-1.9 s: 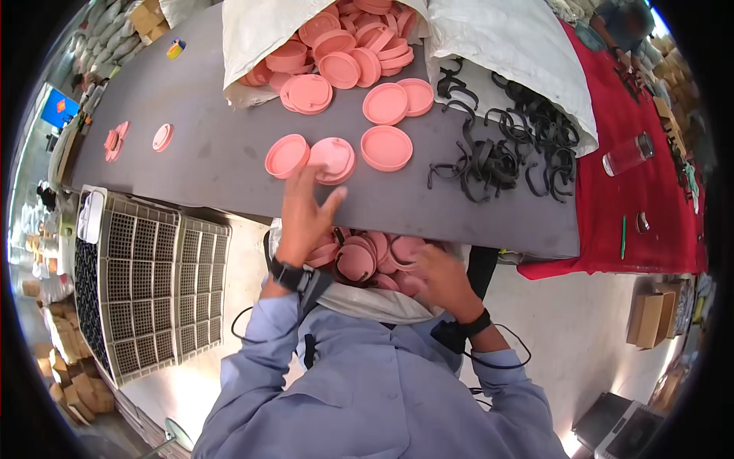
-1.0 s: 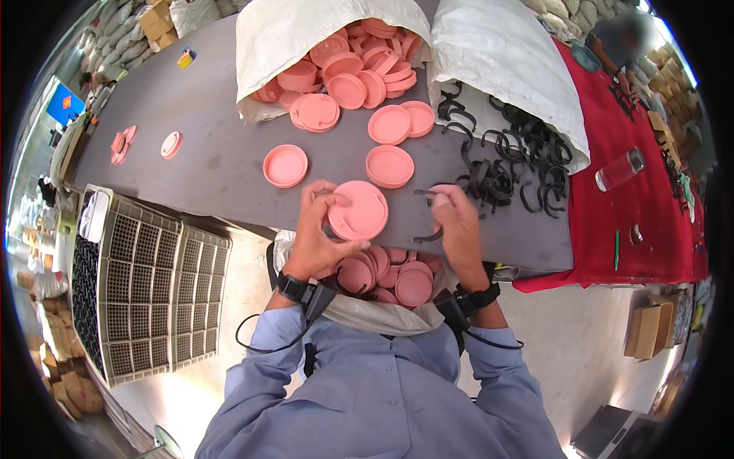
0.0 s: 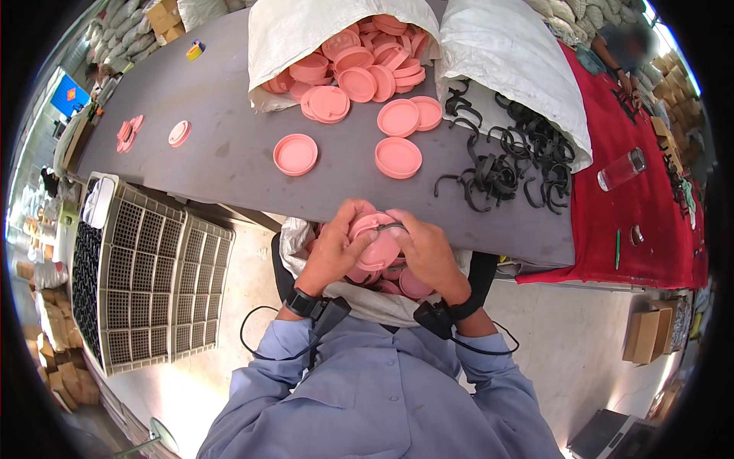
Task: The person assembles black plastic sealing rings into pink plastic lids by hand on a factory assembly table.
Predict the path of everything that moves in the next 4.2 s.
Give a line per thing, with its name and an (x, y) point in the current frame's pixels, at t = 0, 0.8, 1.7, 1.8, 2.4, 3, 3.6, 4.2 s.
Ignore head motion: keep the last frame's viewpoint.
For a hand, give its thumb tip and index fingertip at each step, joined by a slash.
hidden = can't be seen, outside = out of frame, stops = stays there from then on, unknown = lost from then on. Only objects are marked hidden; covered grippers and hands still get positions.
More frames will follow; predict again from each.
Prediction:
pink plastic lid: (375, 240) (371, 246) (363, 251) (361, 251) (367, 267) (420, 276) stops
pink plastic lid: (295, 154) (295, 154) (295, 154) (295, 154) (295, 154) (297, 153) (312, 173) (370, 212)
black curved plastic ring: (391, 227) (390, 239) (373, 241) (371, 242) (365, 263) hidden hidden hidden
black curved plastic ring: (447, 179) (447, 179) (447, 179) (447, 179) (447, 179) (447, 179) (446, 157) (410, 200)
left hand: (372, 232)/(369, 211) (369, 228)/(372, 218) (349, 230)/(350, 222) (349, 234)/(350, 224) (360, 270)/(365, 244) (300, 182)/(290, 161) (298, 176)/(304, 166) (372, 215)/(368, 200)
right hand: (398, 232)/(393, 214) (390, 233)/(394, 217) (382, 262)/(378, 255) (380, 262)/(376, 255) (378, 283)/(370, 259) (433, 261)/(432, 248) (451, 161)/(449, 149) (410, 202)/(404, 177)

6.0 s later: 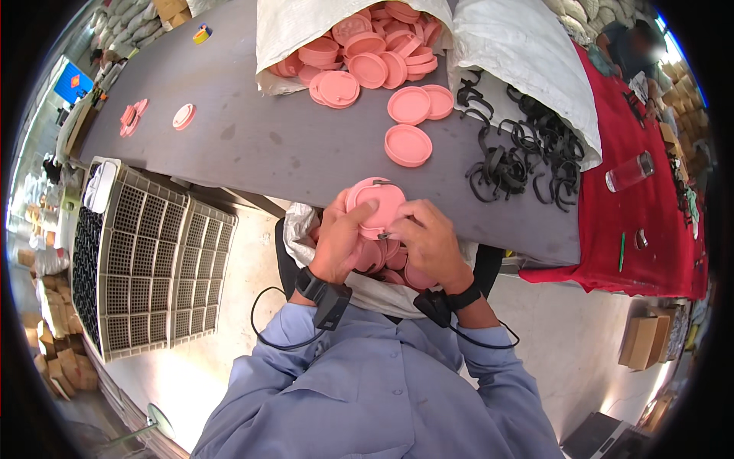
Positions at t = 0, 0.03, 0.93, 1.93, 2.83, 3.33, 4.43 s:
pink plastic lid: (376, 208) (376, 207) (354, 247) (388, 240) hidden hidden hidden
pink plastic lid: (407, 145) (407, 145) (407, 145) (407, 145) (401, 189) (405, 189) (384, 218)
black curved plastic ring: (398, 207) (397, 206) (367, 243) hidden hidden hidden hidden
black curved plastic ring: hidden hidden (479, 187) (479, 180) (468, 190) (455, 193) (409, 210)
left hand: (373, 198)/(374, 183) (373, 199)/(373, 182) (342, 242)/(345, 233) (401, 249)/(391, 234) (396, 186)/(396, 182) (391, 195)/(384, 174) (378, 196)/(384, 187)
right hand: (399, 236)/(394, 230) (400, 233)/(395, 229) (368, 271)/(376, 238) (472, 195)/(482, 179) (460, 190)/(455, 177) (442, 193)/(436, 188) (409, 240)/(404, 229)

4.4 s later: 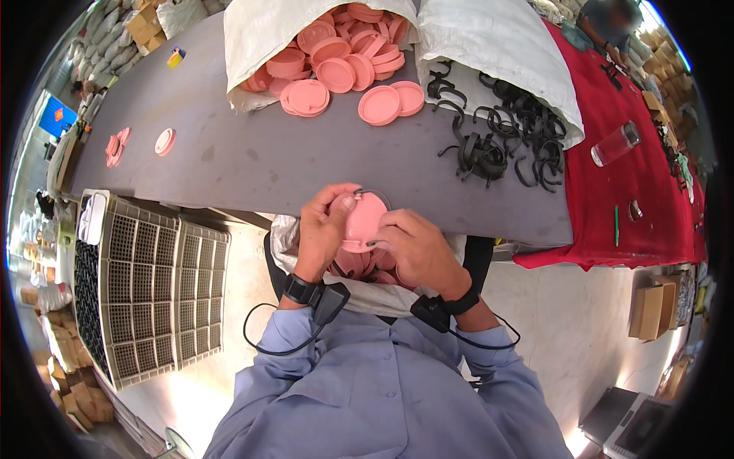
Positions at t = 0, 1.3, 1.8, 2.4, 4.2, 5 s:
pink plastic lid: (360, 221) (359, 261) (396, 241) hidden hidden hidden
pink plastic lid: (380, 106) (380, 106) (380, 106) (374, 100) (366, 212) (349, 218)
black curved plastic ring: (382, 211) (355, 263) (392, 236) hidden hidden hidden
black curved plastic ring: hidden hidden hidden (453, 143) (384, 183) (372, 208)
tangle of black plastic rings: hidden (479, 158) (479, 158) (453, 139) (390, 156) (390, 156)
left hand: (354, 200)/(359, 190) (347, 257)/(351, 236) (363, 242)/(362, 235) (378, 123)/(372, 104) (360, 201)/(357, 179) (344, 199)/(346, 188)
right hand: (388, 241)/(381, 231) (360, 288)/(363, 270) (404, 258)/(403, 237) (453, 158)/(467, 135) (406, 194)/(396, 170) (373, 240)/(370, 230)

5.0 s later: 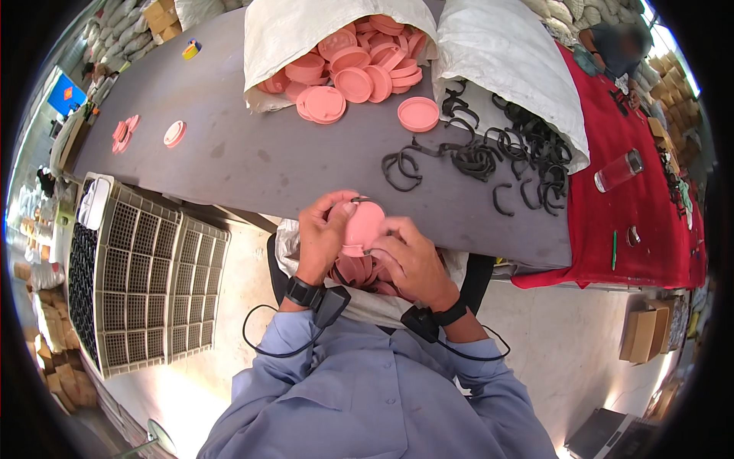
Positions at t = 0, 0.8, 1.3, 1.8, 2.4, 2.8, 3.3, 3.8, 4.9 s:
pink plastic lid: (360, 228) (359, 248) (360, 255) (356, 254) (361, 271) (362, 262) (355, 260) stops
pink plastic lid: (323, 103) (323, 103) (323, 103) (323, 103) (323, 103) (323, 103) (323, 103) (322, 101) (303, 148)
pink plastic lid: hidden hidden hidden hidden hidden hidden (327, 105) (318, 104) (318, 143)
black curved plastic ring: (382, 220) (376, 235) (375, 239) (370, 240) (376, 259) (358, 261) (353, 256) (349, 252) (349, 252)
black curved plastic ring: (497, 200) (497, 200) (497, 200) (497, 200) (497, 200) (497, 200) (499, 193) (466, 206) (471, 208)
left hand: (354, 209)/(357, 198) (347, 227)/(349, 218) (348, 227)/(351, 222) (343, 231)/(342, 227) (360, 268)/(361, 247) (355, 264)/(354, 243) (370, 205)/(366, 190) (326, 127)/(317, 102) (289, 140)/(295, 128)
right hand: (381, 251)/(378, 242) (381, 264)/(378, 262) (379, 256)/(379, 252) (381, 263)/(378, 259) (379, 273)/(382, 260) (375, 289)/(363, 266) (492, 196)/(507, 182) (469, 221)/(472, 212) (467, 217)/(476, 215)

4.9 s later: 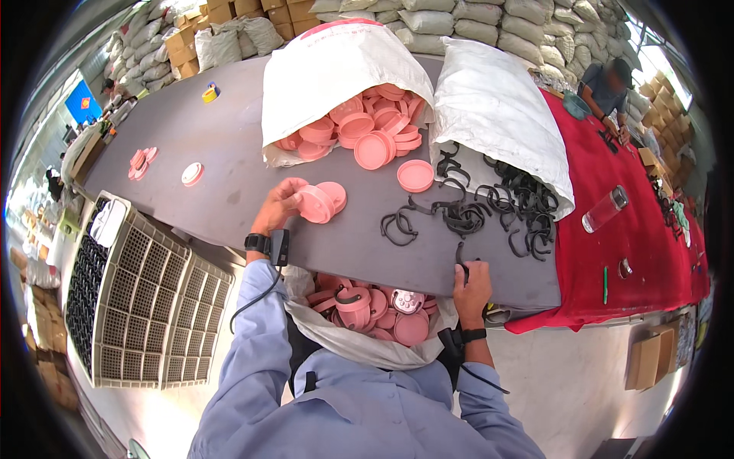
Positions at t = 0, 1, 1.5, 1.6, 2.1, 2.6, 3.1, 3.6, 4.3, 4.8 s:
pink plastic lid: (313, 204) (372, 274) (373, 288) (371, 289) (368, 295) (362, 299) (360, 297) (363, 300) (358, 313) (346, 321)
black curved plastic ring: (461, 259) (409, 267) (395, 293) (394, 294) (392, 299) (385, 296) (381, 295) (383, 298) (368, 297) (362, 314)
left hand: (301, 196)/(306, 185) (369, 270)/(363, 245) (374, 279)/(375, 264) (374, 280)/(374, 265) (371, 284)/(371, 271) (364, 285)/(366, 273) (364, 280)/(364, 271) (370, 282)/(368, 277) (351, 296)/(345, 294) (345, 313)/(346, 298)
right hand: (458, 268)/(466, 266) (414, 270)/(406, 270) (398, 280)/(388, 288) (396, 282)/(387, 289) (392, 285)/(388, 296) (387, 291)/(396, 293) (381, 318)/(378, 313) (379, 324)/(375, 318) (369, 329)/(371, 320) (355, 340)/(361, 308)

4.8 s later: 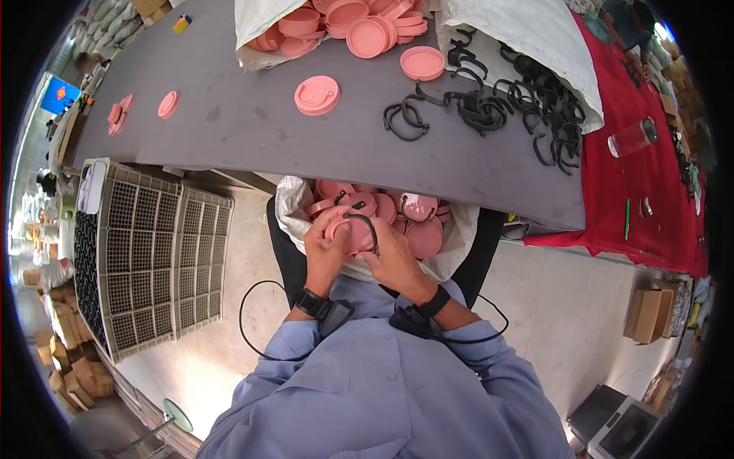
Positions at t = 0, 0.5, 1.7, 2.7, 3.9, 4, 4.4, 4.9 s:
pink plastic lid: (351, 234) (352, 232) (360, 221) (360, 221) hidden hidden hidden hidden
pink plastic lid: (318, 95) (318, 95) (336, 109) (370, 174) (353, 197) (355, 211) (360, 215) (370, 208)
black curved plastic ring: (368, 226) (353, 227) (357, 207) hidden hidden hidden hidden hidden
black curved plastic ring: (427, 98) (427, 98) (427, 99) (401, 156) (377, 183) (378, 197) (362, 218) (368, 208)
left hand: (348, 226)/(348, 209) (351, 232)/(352, 200) (332, 110)/(317, 91) (365, 159)/(370, 136) (351, 187)/(346, 171) (354, 206)/(352, 185) (355, 216)/(357, 191) (325, 198)/(325, 190)
right hand: (361, 258)/(366, 218) (369, 253)/(360, 221) (435, 114)/(434, 95) (408, 168)/(398, 142) (382, 206)/(386, 183) (378, 215)/(379, 195) (370, 231)/(370, 216) (401, 174)/(402, 151)

